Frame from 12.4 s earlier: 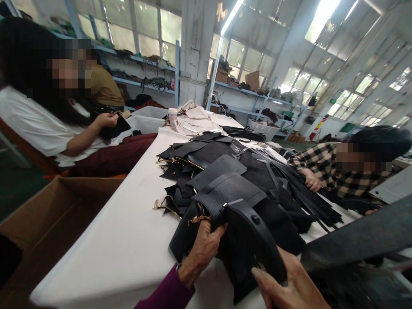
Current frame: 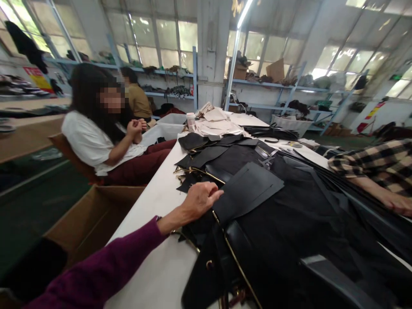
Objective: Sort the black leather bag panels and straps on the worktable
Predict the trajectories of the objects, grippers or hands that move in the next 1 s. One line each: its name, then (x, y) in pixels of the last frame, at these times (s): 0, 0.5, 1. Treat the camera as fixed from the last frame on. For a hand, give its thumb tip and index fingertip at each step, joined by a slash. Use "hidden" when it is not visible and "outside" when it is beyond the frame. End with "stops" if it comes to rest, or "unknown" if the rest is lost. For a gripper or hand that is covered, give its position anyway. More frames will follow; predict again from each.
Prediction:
black bag panel with leather flap and gold zipper: (254, 225) (255, 229) (260, 234)
left hand: (224, 192)/(219, 193) (223, 223)/(229, 224) (217, 229)/(224, 227)

